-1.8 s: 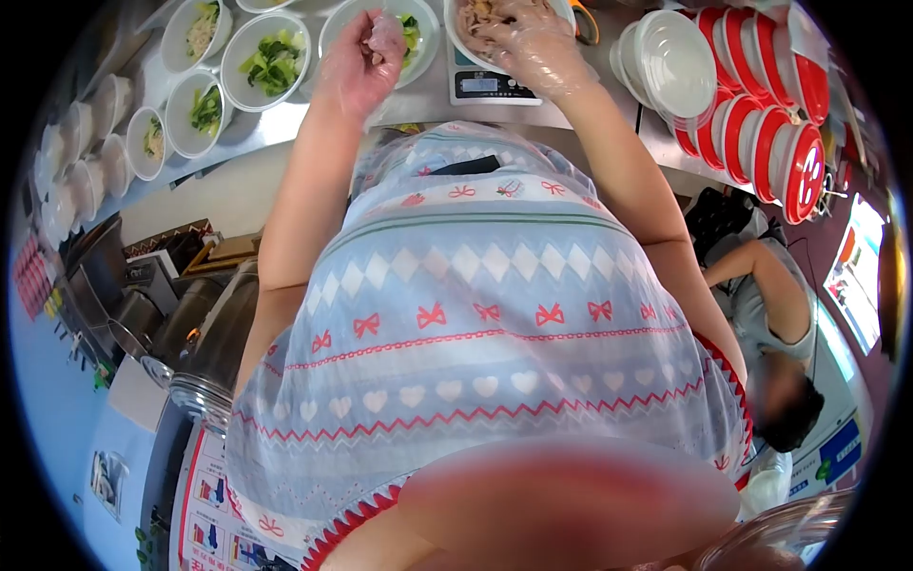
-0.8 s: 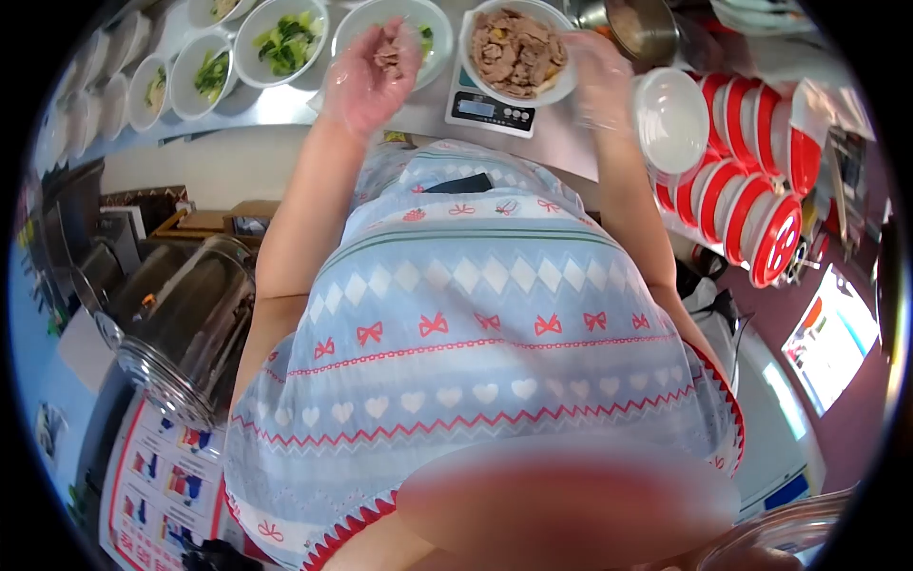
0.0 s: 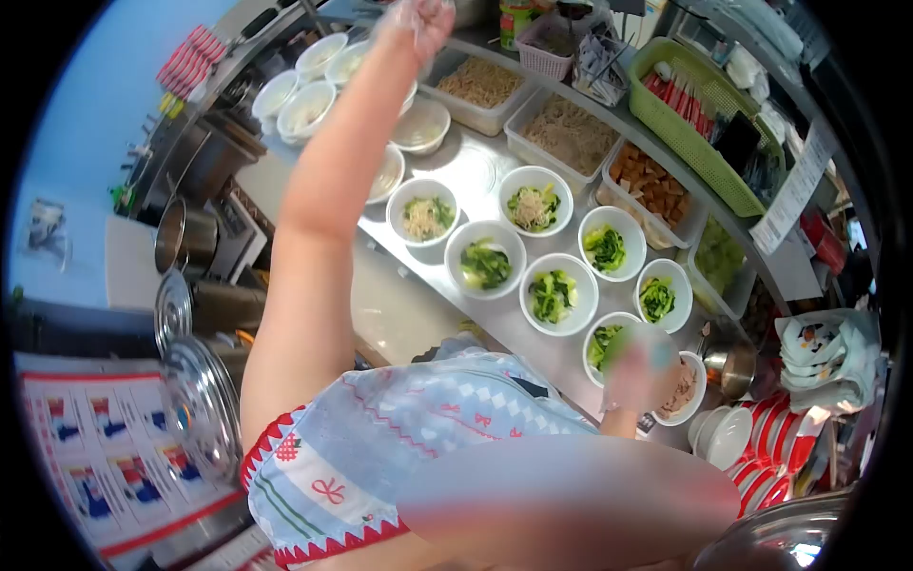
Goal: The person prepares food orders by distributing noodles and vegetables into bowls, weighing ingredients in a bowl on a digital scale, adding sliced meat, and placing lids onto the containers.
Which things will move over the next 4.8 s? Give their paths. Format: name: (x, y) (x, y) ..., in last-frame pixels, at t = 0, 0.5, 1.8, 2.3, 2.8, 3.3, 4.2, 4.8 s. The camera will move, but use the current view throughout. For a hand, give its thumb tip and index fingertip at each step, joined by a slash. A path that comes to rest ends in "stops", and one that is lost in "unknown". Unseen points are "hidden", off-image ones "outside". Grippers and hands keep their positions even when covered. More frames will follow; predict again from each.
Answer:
white bowl of sliced meat: (680, 387) (680, 387) (669, 455) (563, 550) (444, 552) (388, 461) (358, 422) (359, 418)
left hand: (412, 0)/(426, 3) outside (671, 444)/(667, 434) (596, 539)/(590, 545) outside/(447, 567) (397, 483)/(386, 475) (368, 440)/(367, 438) (370, 435)/(371, 433)
right hand: (640, 347)/(638, 343) (606, 417)/(612, 416) (656, 488)/(654, 480) (545, 555)/(545, 545) (397, 490)/(401, 492) (351, 434)/(360, 444) (339, 426)/(347, 430) (377, 417)/(383, 418)

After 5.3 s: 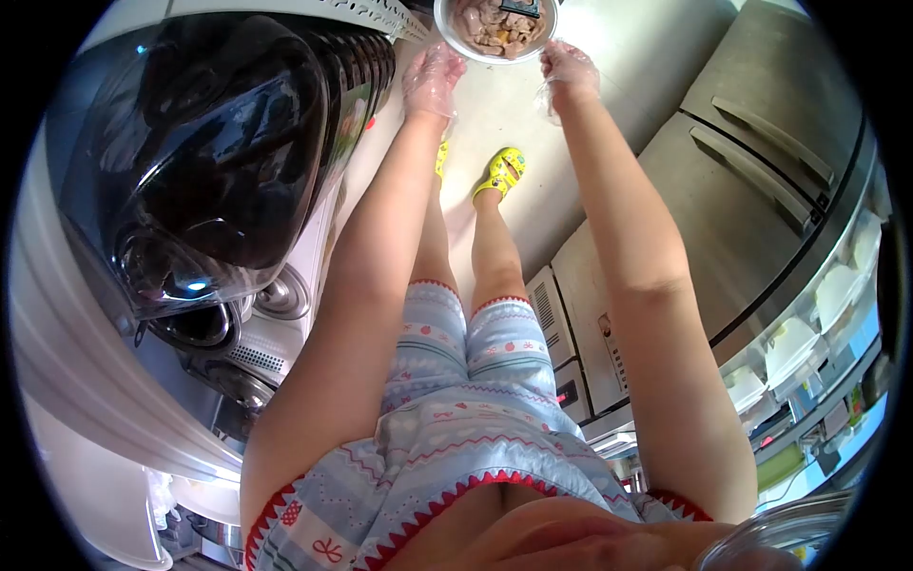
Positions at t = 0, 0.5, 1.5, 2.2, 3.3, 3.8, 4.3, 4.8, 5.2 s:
left hand: (443, 48)/(444, 46) (458, 50)/(453, 49) (445, 158)/(445, 163) (430, 144)/(429, 153) (444, 46)/(448, 52) (447, 46)/(444, 47) (447, 47)/(441, 47) (443, 45)/(438, 46) (434, 36)/(435, 38)
right hand: (544, 40)/(544, 46) (500, 67)/(502, 69) (512, 62)/(511, 65) (537, 33)/(536, 36) (532, 12)/(523, 21) (529, 8)/(528, 17) (528, 8)/(528, 16) (535, 2)/(536, 10) (569, 11)/(565, 18)

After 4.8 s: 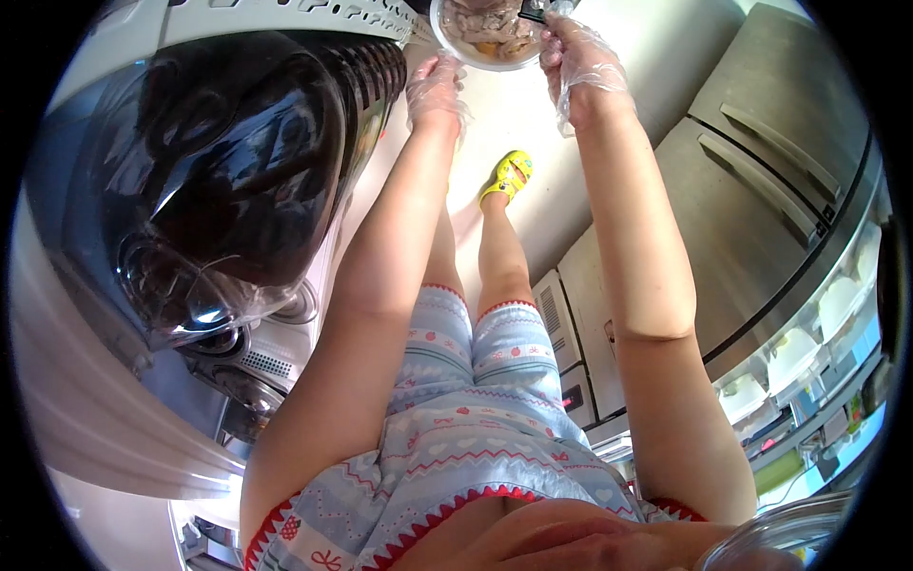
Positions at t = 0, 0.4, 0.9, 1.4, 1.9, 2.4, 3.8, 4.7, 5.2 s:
white bowl of sliced meat: (491, 23) (495, 26) (498, 29) (523, 46) (595, 125) (709, 345) (683, 407) (675, 427) (677, 429)
white bowl of green vegetables: hidden hidden hidden hidden hidden (649, 364) (649, 364) (645, 439) (648, 442)
left hand: (454, 55)/(449, 55) (445, 45)/(446, 47) (442, 28)/(441, 25) (466, 52)/(461, 44) (524, 102)/(521, 87) (713, 322)/(713, 310) (701, 401)/(700, 394) (691, 422)/(690, 413) (688, 435)/(685, 428)
right hand: (553, 15)/(554, 24) (585, 23)/(580, 29) (560, 27)/(566, 27) (576, 64)/(579, 67) (637, 170)/(635, 165) (695, 370)/(691, 360) (666, 427)/(663, 419) (639, 465)/(638, 456) (635, 460)/(634, 454)

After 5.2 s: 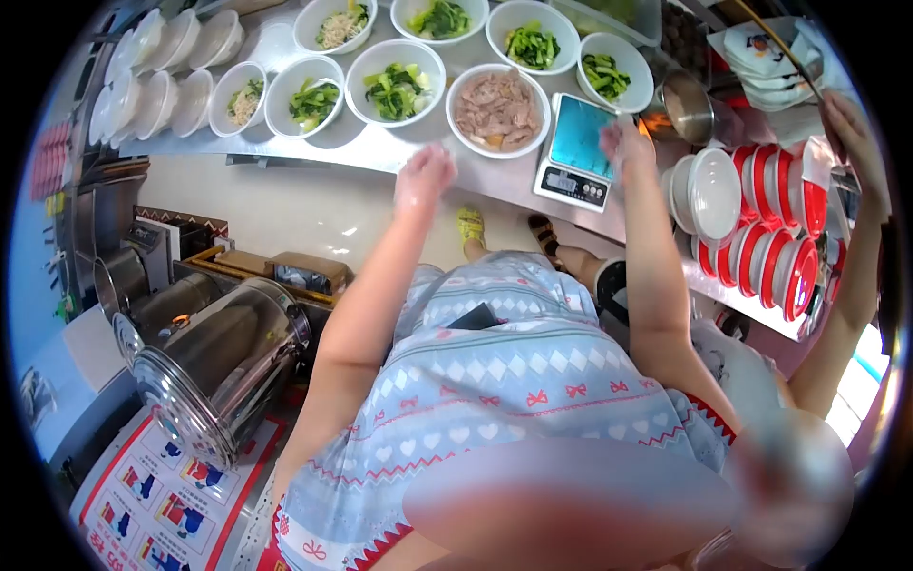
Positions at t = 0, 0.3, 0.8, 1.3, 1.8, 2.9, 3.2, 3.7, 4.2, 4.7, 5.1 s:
clear plastic lid: (716, 194) (716, 194) (716, 194) (716, 194) (716, 194) (588, 132) (554, 131) (483, 107) (490, 112) (501, 115) (499, 115)
left hand: (444, 152)/(447, 150) (396, 222)/(404, 218) (238, 560)/(227, 557) (276, 355)/(276, 336) (430, 203)/(434, 200) (508, 97)/(497, 89) (451, 131)/(448, 132) (469, 156)/(470, 155) (452, 138)/(439, 128) (459, 139)/(448, 128) (484, 153)/(457, 138)
right hand: (624, 116)/(611, 123) (590, 174)/(582, 177) (527, 274)/(523, 276) (550, 296)/(544, 295) (650, 212)/(651, 206) (670, 115)/(654, 111) (628, 127)/(613, 121) (554, 92)/(542, 82) (537, 87)/(527, 71) (548, 108)/(549, 104) (528, 148)/(528, 142)

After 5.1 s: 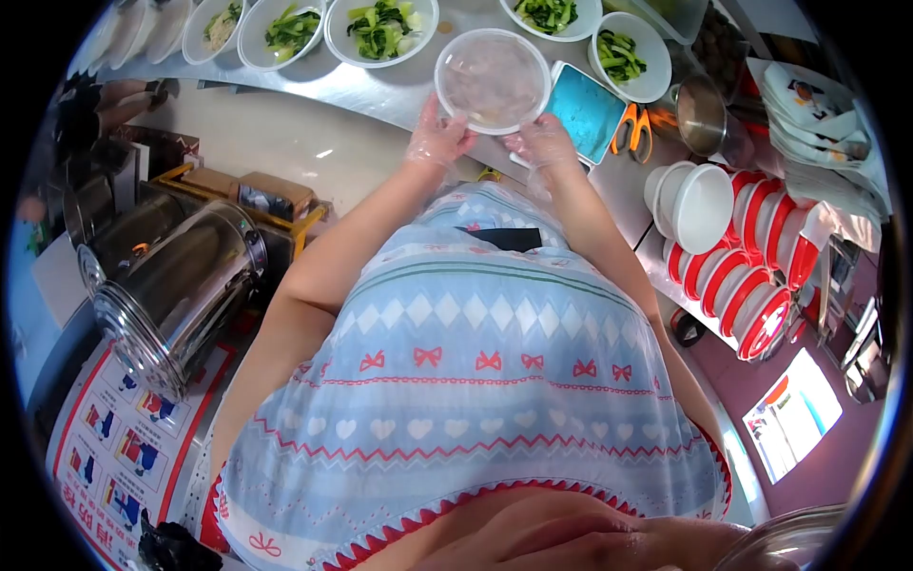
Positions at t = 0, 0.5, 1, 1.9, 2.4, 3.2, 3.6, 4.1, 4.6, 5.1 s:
white bowl of sliced meat: (492, 83) (492, 80) (492, 80) (499, 101) (499, 103) (497, 105) (499, 106) (500, 103) (556, 164) (650, 321)
clear plastic lid: (492, 80) (492, 77) (493, 78) (499, 99) (500, 102) (497, 103) (499, 103) (501, 102) (561, 166) (653, 323)
left hand: (466, 118)/(442, 97) (462, 118)/(422, 72) (445, 89)/(443, 52) (484, 50)/(482, 48) (475, 54)/(464, 57) (447, 113)/(449, 115) (467, 139)/(466, 135) (452, 83)/(453, 83) (515, 129)/(518, 124) (659, 302)/(656, 297)
right hand: (515, 122)/(517, 116) (531, 115)/(541, 96) (552, 81)/(543, 52) (515, 56)/(512, 51) (502, 54)/(504, 56) (548, 122)/(543, 122) (499, 155)/(495, 148) (554, 117)/(547, 119) (613, 204)/(601, 200) (671, 357)/(667, 353)

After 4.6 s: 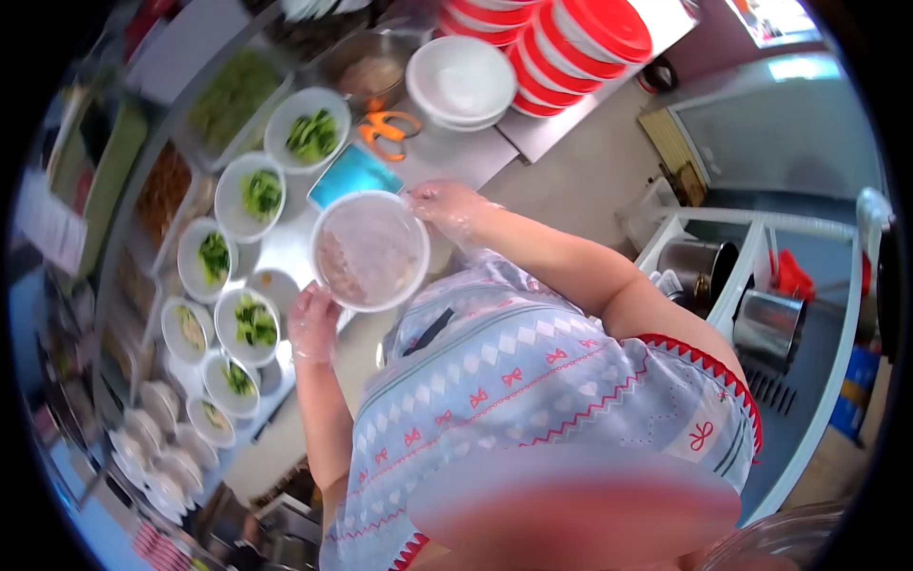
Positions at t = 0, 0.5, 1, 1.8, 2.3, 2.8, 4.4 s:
white bowl of sliced meat: (369, 251) (593, 154) (603, 57) (617, 33) (617, 33) (617, 33) hidden
clear plastic lid: (369, 250) (596, 152) (605, 55) (619, 32) (619, 32) (619, 32) hidden
left hand: (325, 289)/(327, 278) (564, 147)/(562, 146) (592, 55)/(592, 56) (439, 352)/(447, 354) (419, 446)/(429, 443) (586, 432)/(580, 429) (421, 531)/(404, 528)
right hand: (410, 210)/(412, 214) (639, 142)/(634, 144) (629, 55)/(626, 55) (508, 187)/(518, 188) (374, 318)/(370, 317) (329, 405)/(343, 408) (353, 258)/(365, 264)

